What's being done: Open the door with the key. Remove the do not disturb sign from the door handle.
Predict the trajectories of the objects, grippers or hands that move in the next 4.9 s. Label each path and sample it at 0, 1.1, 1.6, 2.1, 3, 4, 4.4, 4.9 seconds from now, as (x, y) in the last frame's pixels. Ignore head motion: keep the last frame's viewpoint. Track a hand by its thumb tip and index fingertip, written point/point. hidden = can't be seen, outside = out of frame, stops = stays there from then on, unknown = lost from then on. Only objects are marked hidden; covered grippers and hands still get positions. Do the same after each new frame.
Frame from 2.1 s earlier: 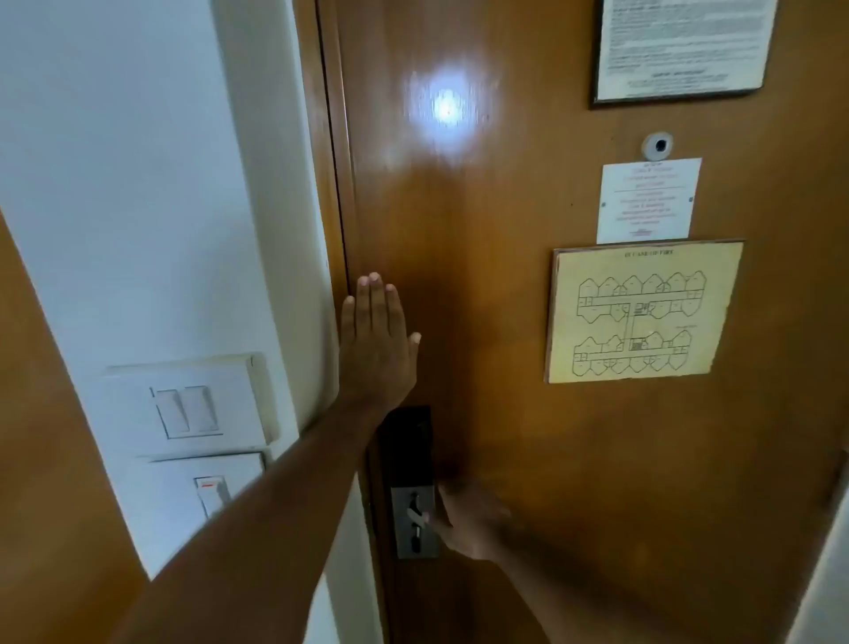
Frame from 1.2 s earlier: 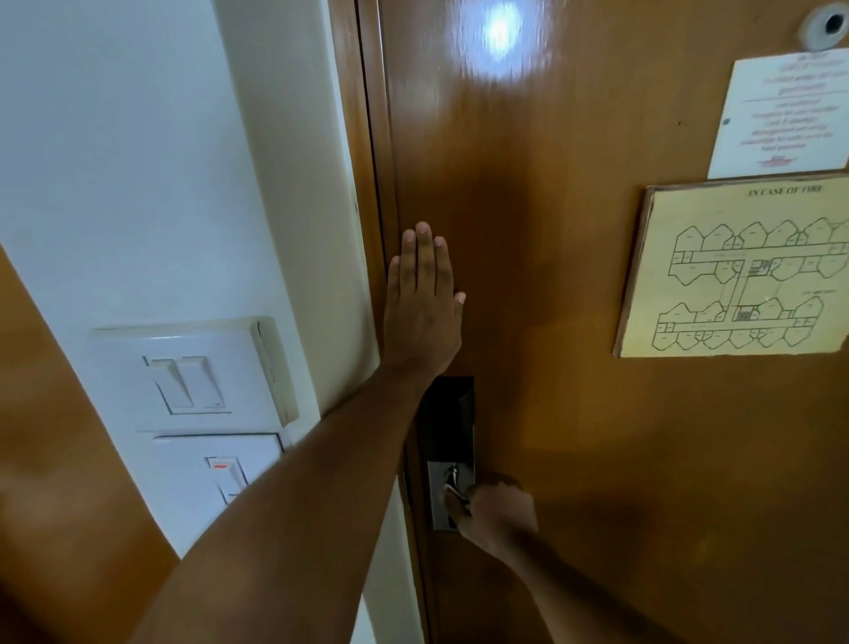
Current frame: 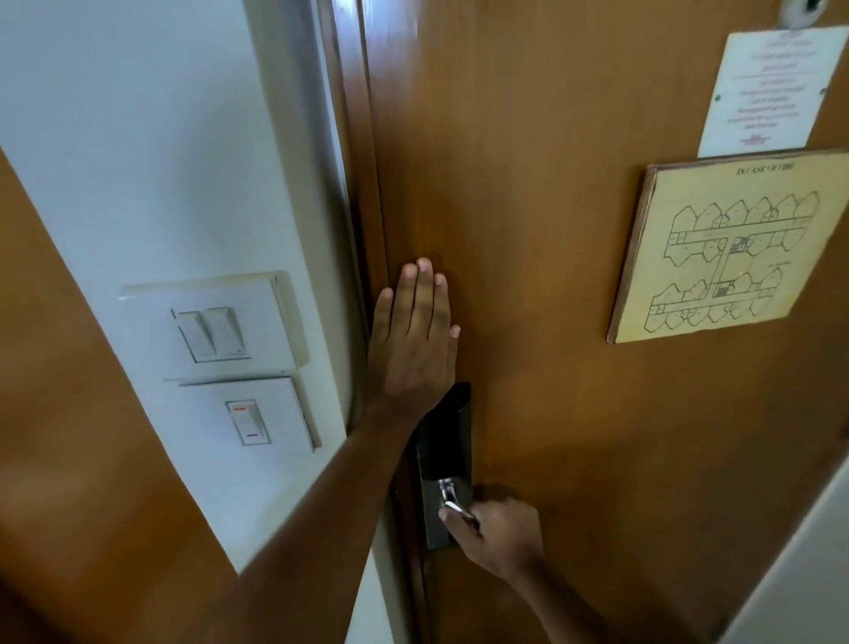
wooden door with metal lever handle: (597, 305) (689, 460) (730, 485) outside outside outside outside (840, 531)
white door hanger sign: hidden hidden hidden outside outside (642, 640) (606, 640) (528, 611)
left hand: (452, 321)/(433, 272) (540, 469)/(548, 397) outside outside outside outside (629, 590)/(627, 625) (511, 560)/(515, 563)
right hand: (445, 508)/(492, 541) outside outside outside outside outside outside outside

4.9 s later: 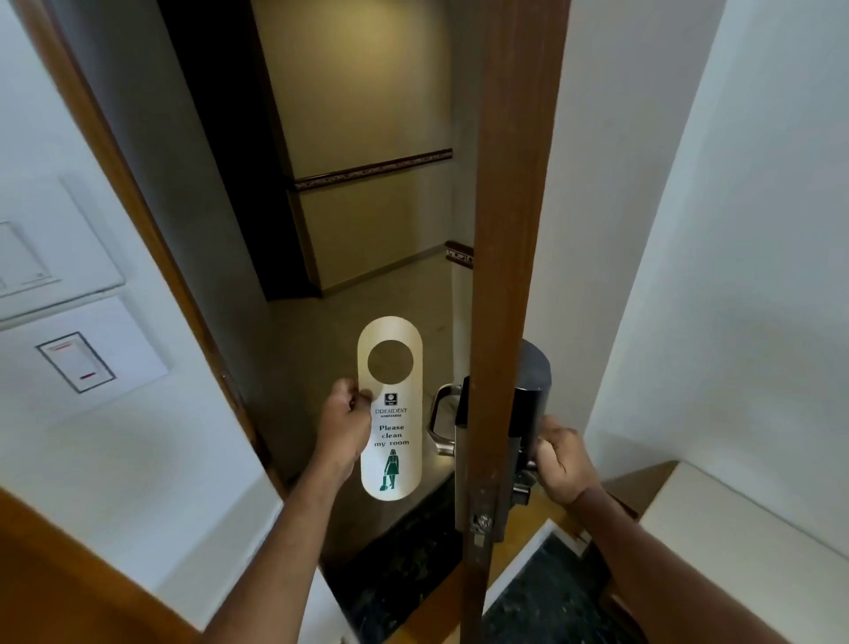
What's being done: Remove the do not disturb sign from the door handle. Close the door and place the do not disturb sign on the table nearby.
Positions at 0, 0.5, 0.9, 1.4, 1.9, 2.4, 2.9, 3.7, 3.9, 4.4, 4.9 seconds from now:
wooden door with metal lever handle: (508, 279) (454, 273) (433, 272) (405, 268) (380, 267) (377, 259) (352, 254) (350, 262) (347, 260) (349, 258) (367, 260)
white door hanger sign: (390, 410) (324, 454) (276, 474) (288, 465) (301, 446) (300, 439) (308, 438) (289, 404) (280, 388) (280, 391) (282, 377)
left hand: (368, 390)/(371, 388) (299, 431)/(296, 431) (242, 462)/(242, 455) (252, 462)/(249, 461) (267, 449)/(267, 440) (266, 440)/(270, 437) (278, 441)/(285, 436) (261, 407)/(268, 404) (253, 389)/(258, 386) (252, 393)/(257, 391) (254, 379)/(260, 374)
right hand: (531, 436)/(523, 450) (476, 423)/(480, 456) (428, 410)/(435, 449) (378, 386)/(397, 426) (356, 393)/(366, 416) (311, 386)/(333, 396) (291, 367)/(314, 382) (291, 362)/(303, 373) (292, 363)/(300, 376) (291, 365)/(298, 371) (314, 334)/(306, 334)

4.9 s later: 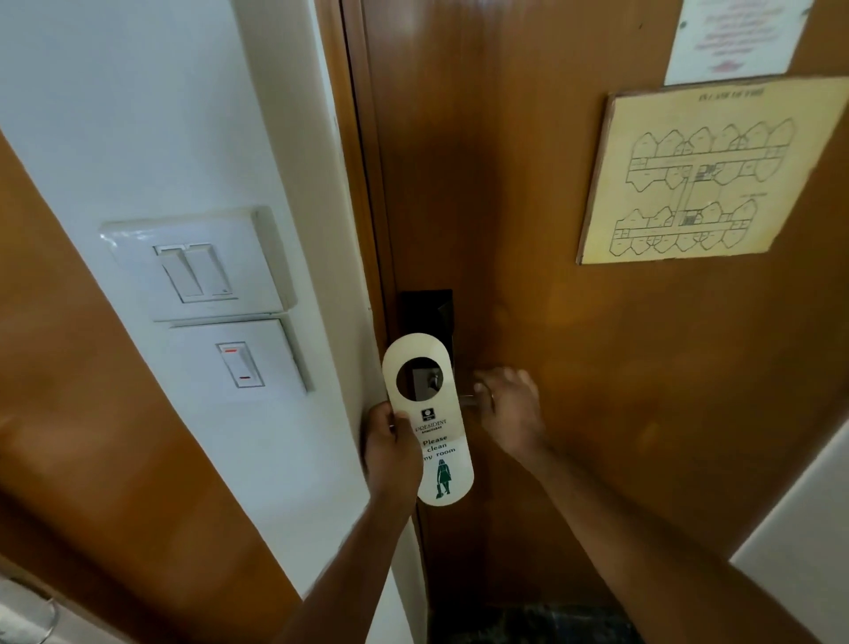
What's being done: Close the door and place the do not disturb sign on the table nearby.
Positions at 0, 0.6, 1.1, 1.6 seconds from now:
white door hanger sign: (428, 420) (596, 452) outside outside
left hand: (399, 413)/(406, 411) (558, 429)/(558, 417) outside outside
right hand: (482, 386)/(476, 381) (654, 529)/(649, 520) outside outside

